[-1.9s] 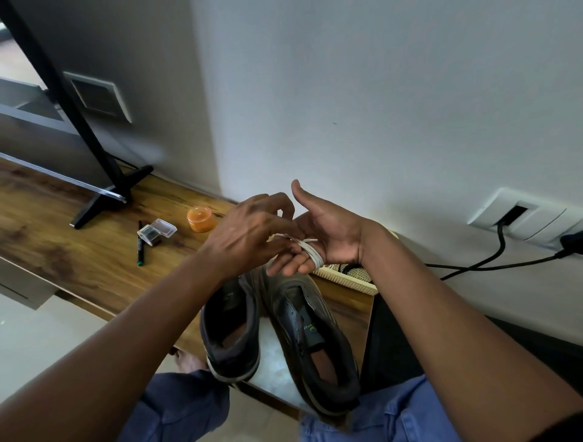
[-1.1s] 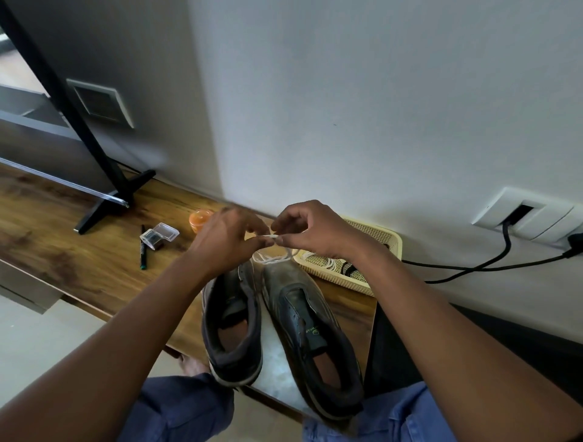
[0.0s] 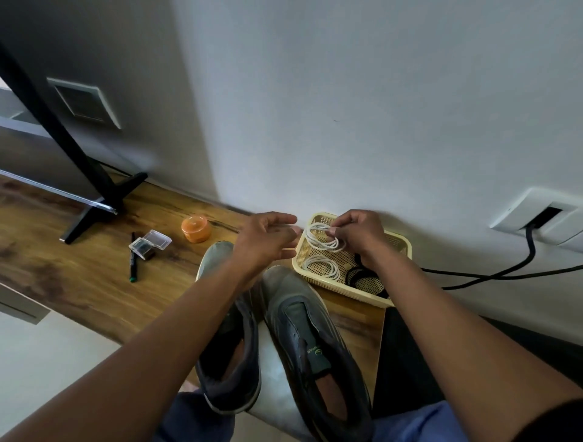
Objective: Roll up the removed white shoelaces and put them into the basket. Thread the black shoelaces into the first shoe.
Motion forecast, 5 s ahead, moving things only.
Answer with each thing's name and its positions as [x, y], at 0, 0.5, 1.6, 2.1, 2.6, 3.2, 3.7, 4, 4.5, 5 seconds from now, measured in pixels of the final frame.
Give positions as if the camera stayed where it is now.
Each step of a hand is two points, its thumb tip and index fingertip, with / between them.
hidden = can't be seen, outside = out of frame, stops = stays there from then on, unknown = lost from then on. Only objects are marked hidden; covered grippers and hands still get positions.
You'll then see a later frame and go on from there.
white shoelace: [323, 238] [320, 243] [328, 253] stops
black shoelace: [359, 277] [359, 277] [355, 278] [343, 259] [248, 361] [236, 296] [262, 436] [266, 415] [274, 400] [277, 393]
left hand: [297, 231]/[295, 223] [304, 251]/[310, 244] [335, 305]/[337, 293] [303, 270]/[306, 250] [236, 294]/[251, 290] [229, 277]/[239, 283] [284, 292]/[290, 279] [293, 291]/[298, 291] [297, 301]/[294, 302] [297, 293]/[292, 293]
right hand: [333, 235]/[334, 230] [326, 235]/[320, 234] [357, 277]/[350, 273] [350, 239]/[346, 233] [260, 313]/[265, 297] [299, 271]/[292, 276] [286, 277]/[294, 278] [311, 287]/[316, 293] [304, 309]/[311, 309] [316, 302]/[311, 301]

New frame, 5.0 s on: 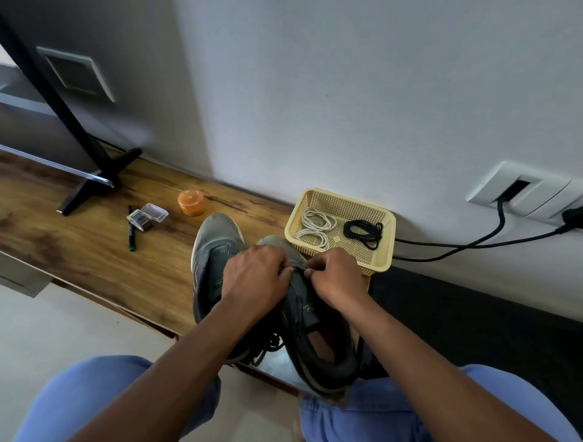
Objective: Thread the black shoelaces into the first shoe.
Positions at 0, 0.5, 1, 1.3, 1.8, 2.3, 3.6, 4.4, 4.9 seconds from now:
black shoelace: [271, 340] [301, 270] [301, 268] [303, 268] [300, 270] [300, 270] [300, 269] [306, 258] [334, 245]
left hand: [289, 258]/[284, 259] [291, 262]/[284, 268] [292, 261]/[284, 272] [293, 257]/[290, 265] [296, 265]/[285, 272] [294, 266]/[284, 274] [291, 273]/[285, 280] [290, 274]/[298, 255] [288, 274]/[294, 256]
right hand: [307, 268]/[302, 267] [307, 268]/[302, 270] [306, 268]/[302, 268] [310, 269]/[304, 267] [307, 270]/[302, 268] [306, 269]/[299, 268] [301, 261]/[302, 267] [330, 230]/[332, 239] [453, 191]/[447, 186]

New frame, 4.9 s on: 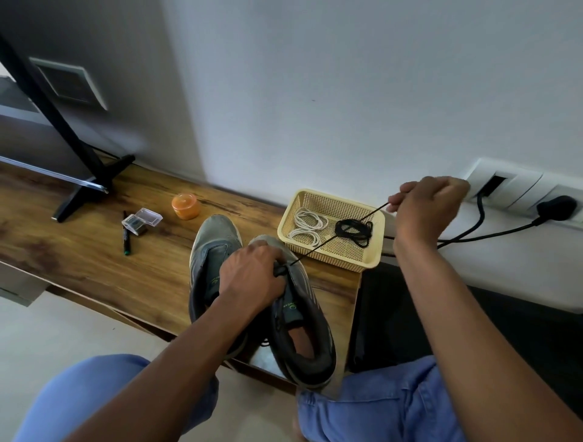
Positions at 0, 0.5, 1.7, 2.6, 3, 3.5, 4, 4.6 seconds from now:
black shoelace: [323, 242] [287, 267] [277, 265] [232, 257] [221, 243] [212, 265] [301, 262] [260, 218]
left hand: [280, 272]/[286, 255] [287, 275]/[280, 263] [275, 262]/[262, 272] [166, 160]/[193, 189] [83, 170]/[107, 190] [55, 159]/[99, 166] [283, 233]/[288, 252] [219, 210]/[204, 234]
right hand: [433, 187]/[427, 183] [304, 257]/[302, 259] [282, 285]/[266, 258] [279, 255]/[271, 252] [309, 240]/[310, 248] [302, 268]/[307, 262] [282, 183]/[267, 195] [418, 171]/[403, 171]

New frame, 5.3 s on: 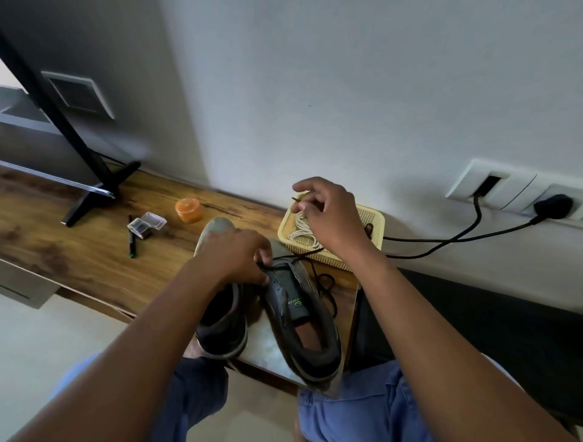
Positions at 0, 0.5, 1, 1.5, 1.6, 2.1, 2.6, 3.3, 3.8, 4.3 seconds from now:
black shoelace: [296, 255] [266, 252] [261, 249] [258, 256] [258, 256] [259, 256] [259, 254] [263, 262] stops
left hand: [269, 276]/[269, 262] [259, 243]/[245, 235] [289, 295]/[256, 284] [283, 310]/[262, 286] [283, 309]/[262, 286] [284, 310]/[267, 278] [299, 297]/[270, 284] [269, 275]/[258, 284] [261, 280]/[264, 280] [262, 279]/[267, 277]
right hand: [308, 203]/[296, 192] [288, 274]/[281, 272] [281, 272]/[278, 260] [288, 274]/[284, 268] [288, 274]/[285, 268] [284, 274]/[288, 269] [278, 270]/[273, 270] [280, 265]/[284, 274] [278, 269]/[284, 278] [275, 278]/[282, 283]

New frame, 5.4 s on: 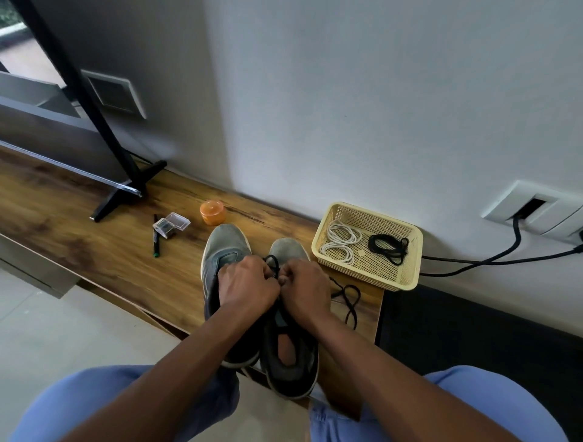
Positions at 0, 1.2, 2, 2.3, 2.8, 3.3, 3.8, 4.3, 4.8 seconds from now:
black shoelace: [272, 263] [275, 268] [274, 268] [272, 267] [272, 263] [265, 254] [253, 266] [280, 258] [234, 253]
left hand: [271, 278]/[274, 282] [272, 277]/[277, 271] [267, 274]/[270, 272] [268, 272]/[269, 272] [267, 261]/[264, 264] [245, 228]/[250, 233] [186, 220]/[186, 227] [273, 266]/[267, 259] [170, 215]/[167, 224]
right hand: [286, 279]/[282, 285] [281, 275]/[286, 280] [286, 277]/[289, 286] [282, 274]/[288, 285] [272, 276]/[281, 271] [277, 287]/[281, 278] [273, 289]/[287, 257] [273, 286]/[299, 269] [269, 286]/[301, 262]

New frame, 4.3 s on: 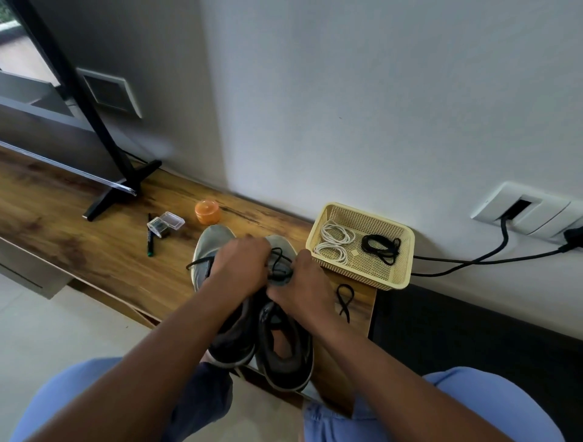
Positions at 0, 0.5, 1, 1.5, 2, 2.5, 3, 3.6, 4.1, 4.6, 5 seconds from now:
black shoelace: [275, 257] [229, 252] [189, 251] [239, 252] [281, 270] [273, 271] [260, 253] [258, 244] [253, 187] [249, 108] [272, 103]
gray sneaker: [281, 314] [282, 313] [283, 313] [282, 314] [282, 313] [281, 314] [280, 312] [284, 330] stops
left hand: [268, 265]/[262, 258] [166, 213]/[162, 222] [268, 257]/[258, 256] [188, 204]/[191, 216] [260, 255]/[269, 243] [263, 257]/[255, 260] [256, 228]/[249, 238] [243, 149]/[232, 199] outside/[250, 81] outside outside
right hand: [267, 284]/[293, 268] [263, 285]/[295, 261] [265, 285]/[290, 266] [264, 284]/[290, 265] [306, 279]/[304, 271] [267, 285]/[277, 266] [271, 282]/[292, 290] [273, 193]/[271, 214] [289, 43]/[256, 61] outside outside

